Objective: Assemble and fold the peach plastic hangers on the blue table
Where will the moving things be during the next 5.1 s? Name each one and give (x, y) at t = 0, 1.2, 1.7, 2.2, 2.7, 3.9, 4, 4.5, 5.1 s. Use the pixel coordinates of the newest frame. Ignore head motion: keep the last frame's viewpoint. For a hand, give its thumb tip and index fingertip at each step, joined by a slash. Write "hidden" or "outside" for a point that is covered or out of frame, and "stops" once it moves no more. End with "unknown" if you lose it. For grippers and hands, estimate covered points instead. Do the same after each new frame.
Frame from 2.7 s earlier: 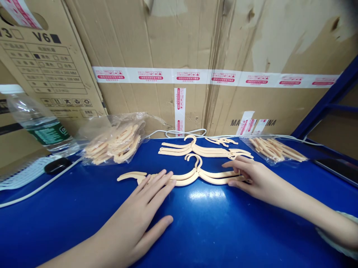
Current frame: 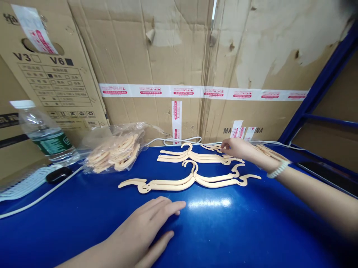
peach plastic hanger: (190, 156) (190, 156) (190, 156) (204, 156) (213, 166) (212, 178) (211, 178) (204, 175) (209, 149)
peach hanger end piece: (219, 150) (165, 199) (155, 191) (137, 179) (134, 178) (139, 175) (139, 175) (132, 179) (140, 155)
left hand: (166, 229)/(187, 209) (173, 199)/(168, 207) (167, 194)/(162, 202) (155, 181)/(149, 189) (155, 182)/(152, 187) (154, 183)/(149, 193) (155, 182)/(147, 193) (154, 184)/(142, 192) (170, 208)/(172, 215)
right hand: (222, 149)/(223, 151) (190, 185)/(193, 192) (207, 161)/(207, 163) (221, 167)/(217, 163) (227, 175)/(221, 172) (229, 179)/(224, 178) (228, 180)/(223, 180) (226, 185)/(219, 182) (226, 172)/(222, 171)

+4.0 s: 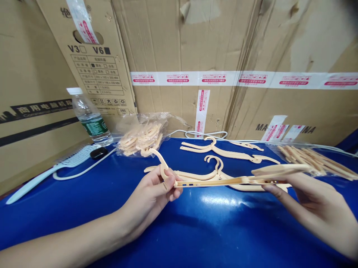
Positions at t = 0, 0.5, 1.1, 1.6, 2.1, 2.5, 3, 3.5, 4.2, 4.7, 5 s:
peach plastic hanger: (245, 179) (240, 174) (244, 145) (220, 180) (220, 180) (220, 179) (221, 177) (221, 177) stops
peach hanger end piece: (163, 162) (156, 165) (165, 143) (152, 189) (158, 178) (159, 178) hidden hidden (161, 173) stops
left hand: (183, 173)/(174, 182) (182, 175)/(168, 180) (197, 202)/(198, 210) (197, 244)/(210, 220) (197, 244)/(213, 213) (197, 252)/(217, 214) (180, 187)/(193, 174) (179, 179)/(188, 175) (193, 221)/(203, 195) (194, 223)/(203, 196) (194, 224)/(203, 197)
right hand: (269, 186)/(261, 184) (266, 191)/(256, 185) (266, 176)/(259, 173) (253, 197)/(252, 203) (256, 190)/(251, 194) (259, 188)/(256, 193) (257, 187)/(256, 191) (254, 185)/(253, 188) (264, 196)/(252, 183) (273, 188)/(263, 175) (273, 187)/(267, 179)

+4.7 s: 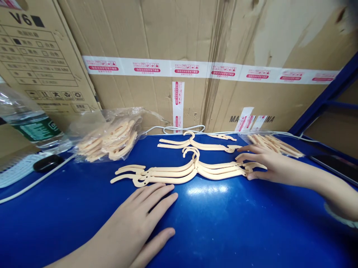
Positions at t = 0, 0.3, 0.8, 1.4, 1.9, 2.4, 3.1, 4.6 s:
peach hanger end piece: hidden hidden hidden hidden hidden hidden (225, 137) (148, 182)
left hand: (169, 227)/(179, 196) (169, 228)/(180, 197) (169, 228)/(180, 197) (168, 236)/(187, 217) (170, 237)/(187, 220) (168, 237)/(186, 220) (168, 238)/(188, 223) (163, 183)/(166, 189)
right hand: (244, 174)/(236, 163) (244, 174)/(239, 167) (244, 175)/(242, 169) (250, 214)/(244, 206) (248, 225)/(246, 221) (233, 203)/(238, 205) (227, 138)/(227, 136) (208, 148)/(208, 150)

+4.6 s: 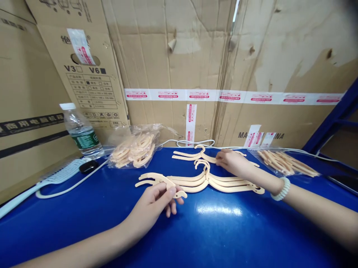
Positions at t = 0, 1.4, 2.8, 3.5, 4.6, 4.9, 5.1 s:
peach plastic hanger: (202, 156) (236, 175) (233, 189) (219, 176) (211, 178) (208, 190) (208, 189)
peach hanger end piece: (169, 185) (157, 176) (155, 180) (144, 178) (153, 200) (147, 192) (151, 187)
left hand: (182, 185)/(183, 193) (176, 182)/(172, 187) (177, 188)/(167, 193) (171, 181)/(162, 184) (194, 244)/(197, 246) (197, 253)/(197, 229) (195, 253)/(198, 224)
right hand: (218, 160)/(218, 162) (247, 181)/(238, 176) (249, 191)/(238, 187) (241, 199)/(233, 188) (235, 193)/(228, 191) (234, 200)/(230, 203) (236, 201)/(232, 207)

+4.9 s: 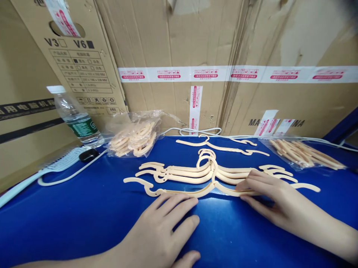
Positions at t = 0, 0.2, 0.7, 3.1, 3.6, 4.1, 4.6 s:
peach plastic hanger: (214, 184) (214, 182) (216, 178) stops
peach hanger end piece: (145, 184) (150, 179) (153, 182) (152, 178) stops
peach hanger end piece: (243, 141) (243, 141) (243, 141) (243, 141) (246, 141) (245, 133) (182, 197)
left hand: (201, 251)/(201, 224) (198, 250)/(202, 219) (193, 250)/(201, 215) (195, 244)/(205, 216) (191, 236)/(206, 220) (190, 232)/(205, 210) (192, 192)/(186, 202)
right hand: (243, 195)/(238, 198) (245, 196)/(240, 201) (246, 186)/(241, 190) unknown

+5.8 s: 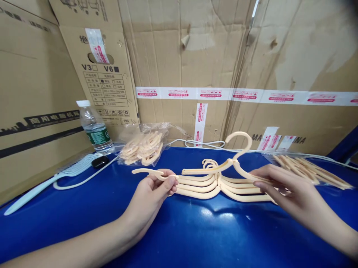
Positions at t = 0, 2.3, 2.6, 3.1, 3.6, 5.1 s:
peach plastic hanger: (233, 162) (245, 188) (239, 186) (236, 161) (219, 195) (217, 168)
peach hanger end piece: (157, 174) (163, 174) (159, 176) (160, 170) (157, 200) (170, 171)
left hand: (179, 176)/(175, 176) (183, 188)/(177, 195) (182, 187)/(171, 192) (187, 188)/(183, 194) (203, 258)/(213, 224) (195, 199)/(198, 175)
right hand: (256, 182)/(250, 179) (264, 194)/(259, 190) (265, 202)/(257, 195) (258, 195)/(249, 181) (250, 209)/(251, 215) (232, 176)/(228, 161)

